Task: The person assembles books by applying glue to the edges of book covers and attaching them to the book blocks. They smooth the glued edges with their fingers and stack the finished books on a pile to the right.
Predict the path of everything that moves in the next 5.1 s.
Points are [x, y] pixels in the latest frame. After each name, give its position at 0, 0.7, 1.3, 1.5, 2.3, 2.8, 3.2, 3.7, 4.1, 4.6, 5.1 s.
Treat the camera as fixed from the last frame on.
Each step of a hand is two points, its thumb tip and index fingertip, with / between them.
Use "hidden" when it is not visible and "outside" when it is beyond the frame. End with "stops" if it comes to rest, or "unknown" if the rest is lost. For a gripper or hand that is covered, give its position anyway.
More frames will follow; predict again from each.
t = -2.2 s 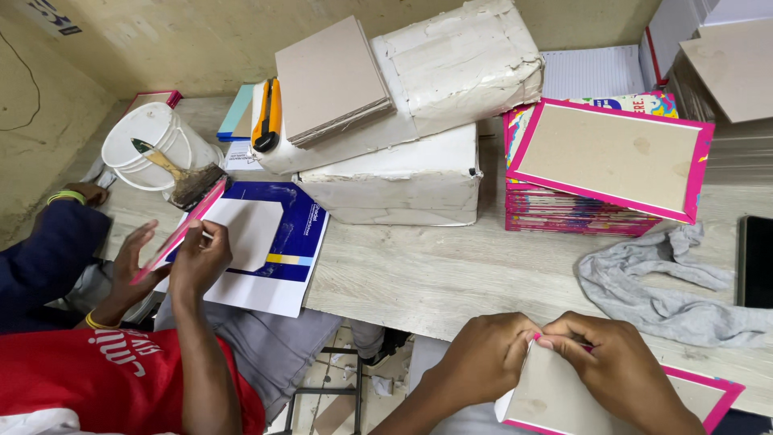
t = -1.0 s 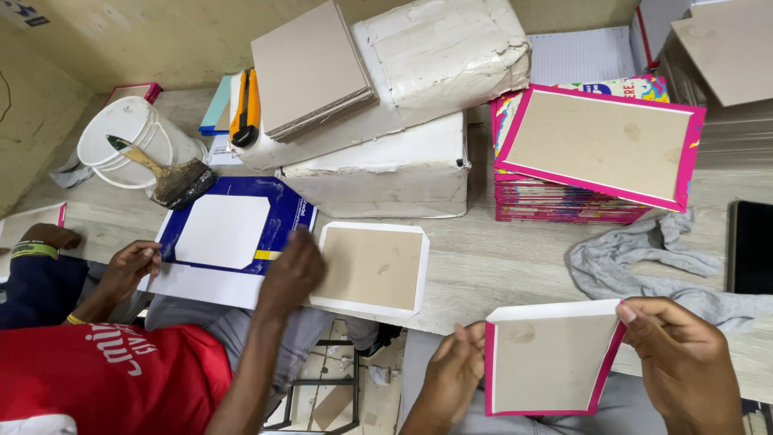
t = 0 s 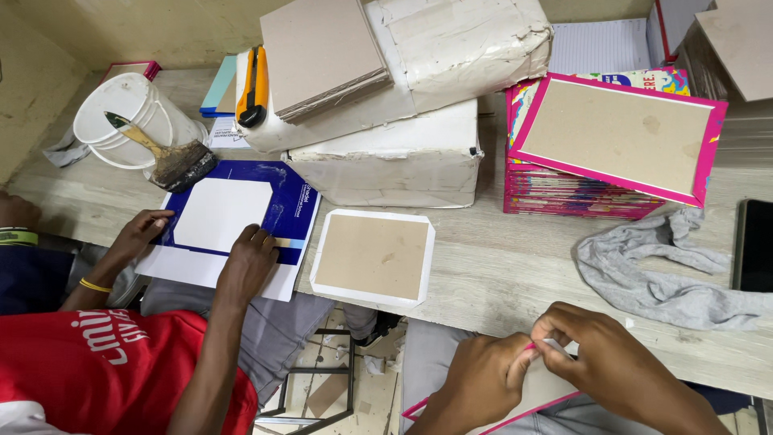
pink-edged book cover board: [525, 389] [514, 405] [505, 389] [494, 363] [524, 311] [521, 308] [491, 312] [493, 317] stops
grey cloth rag: [655, 278] [655, 278] [655, 278] [655, 278] [655, 278] [655, 278] [655, 278] [573, 252] [561, 246] [554, 242] [649, 300]
left hand: [534, 350]/[526, 358] [526, 356]/[516, 369] [501, 317]/[471, 336] [463, 295]/[438, 317] [513, 272]/[510, 231] [534, 263]/[528, 236] [519, 287]/[543, 269] [505, 297]/[521, 291] [502, 295]/[515, 293] [514, 297]/[516, 298] [473, 279]/[492, 267]
right hand: [539, 349]/[545, 353] [548, 358]/[552, 359] [545, 334]/[524, 310] [589, 311]/[557, 323] [570, 259]/[568, 250] [543, 265]/[558, 244] [543, 319]/[557, 298] [540, 283]/[532, 280] [534, 264]/[526, 266] [532, 267]/[529, 273] [615, 335]/[605, 331]

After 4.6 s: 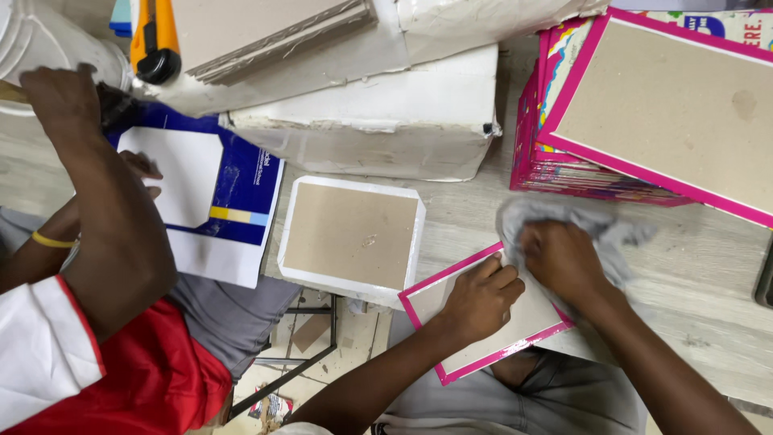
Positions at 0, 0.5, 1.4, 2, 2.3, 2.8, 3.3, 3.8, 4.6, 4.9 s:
pink-edged book cover board: [486, 314] [491, 319] [491, 303] [742, 149] [750, 141] [671, 105] stops
book cover board with white flaps: [350, 237] [350, 237] [350, 237] [350, 237] [350, 237] [354, 241] [359, 285] [491, 318] [517, 293] [511, 303]
grey cloth rag: [568, 236] [662, 299] [697, 282] stops
left hand: [513, 292]/[515, 293] [469, 277]/[494, 266] [433, 341]/[442, 341] [471, 338]/[493, 299] [360, 321]/[363, 305] [322, 277]/[312, 282] [328, 325]/[316, 307] [506, 306]/[518, 294] [501, 263]/[496, 224] [552, 299]/[564, 258]
right hand: [536, 256]/[531, 262] [618, 333]/[606, 325] [579, 326]/[600, 366] outside outside [505, 233]/[523, 208] [473, 320]/[467, 315] [555, 304]/[544, 285] [573, 292]/[585, 259] [576, 304]/[586, 276]

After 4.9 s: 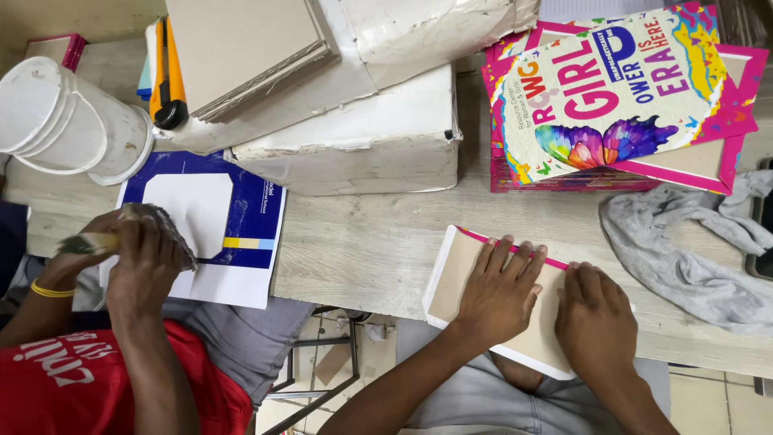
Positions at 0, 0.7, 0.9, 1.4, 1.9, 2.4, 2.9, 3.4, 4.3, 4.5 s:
book cover board with white flaps: [507, 302] [517, 300] [513, 300] [510, 307] [515, 301] [516, 305] [519, 319] [501, 322] [527, 290] [525, 301]
grey cloth rag: [682, 254] [649, 239] [586, 226] [645, 250] [548, 218] [594, 230] [695, 253] [714, 244] stops
left hand: [539, 289]/[544, 249] [517, 285]/[533, 266] [510, 290]/[522, 276] [528, 294]/[529, 252] [502, 280]/[499, 266] [497, 281]/[495, 262] [484, 295]/[488, 275] [483, 341]/[477, 332] [477, 240]/[485, 227] [501, 266]/[488, 229]
right hand: [568, 295]/[574, 267] [597, 287]/[597, 295] [554, 270]/[546, 274] [595, 309]/[596, 305] [501, 245]/[500, 250] [526, 260]/[536, 270] [662, 304]/[661, 315] [564, 314]/[568, 311] [566, 287]/[583, 245] [557, 300]/[585, 258]

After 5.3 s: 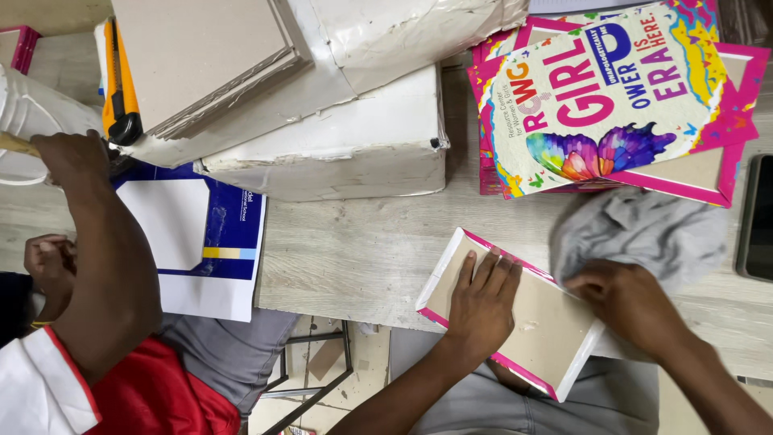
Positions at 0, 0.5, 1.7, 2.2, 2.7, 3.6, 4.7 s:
book cover board with white flaps: [512, 314] [511, 312] [504, 322] [505, 320] [507, 320] [494, 300] [504, 306]
grey cloth rag: [640, 239] [638, 237] [534, 215] [641, 257] [621, 262] [717, 309] [717, 309]
left hand: [499, 292]/[518, 262] [499, 291]/[518, 253] [487, 297]/[485, 264] [483, 288]/[485, 266] [477, 293]/[479, 276] [486, 348]/[479, 362] [480, 357]/[479, 374]
right hand: [574, 285]/[562, 285] [580, 289]/[572, 290] [478, 238]/[478, 243] [583, 304]/[584, 311] [577, 313]/[571, 323] [560, 280]/[550, 311] [587, 327]/[551, 311]

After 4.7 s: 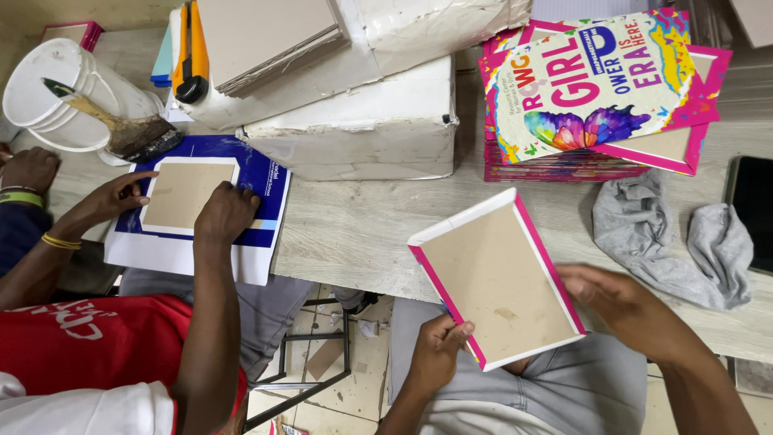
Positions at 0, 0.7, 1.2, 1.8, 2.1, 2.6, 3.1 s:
book cover board with white flaps: [496, 279] [592, 344] [592, 346] [578, 319] [543, 301] [518, 334] [473, 345]
left hand: [472, 324]/[470, 340] [522, 289]/[522, 296] [536, 298]/[532, 295] [460, 281]/[517, 269] [465, 291]/[482, 281] [516, 300]/[513, 307] [506, 285]/[503, 300]
right hand: [566, 286]/[537, 278] [533, 301]/[532, 307] [540, 302]/[536, 309] [593, 276]/[583, 293] [618, 236]/[606, 243] [527, 299]/[512, 292] [527, 302]/[514, 286]

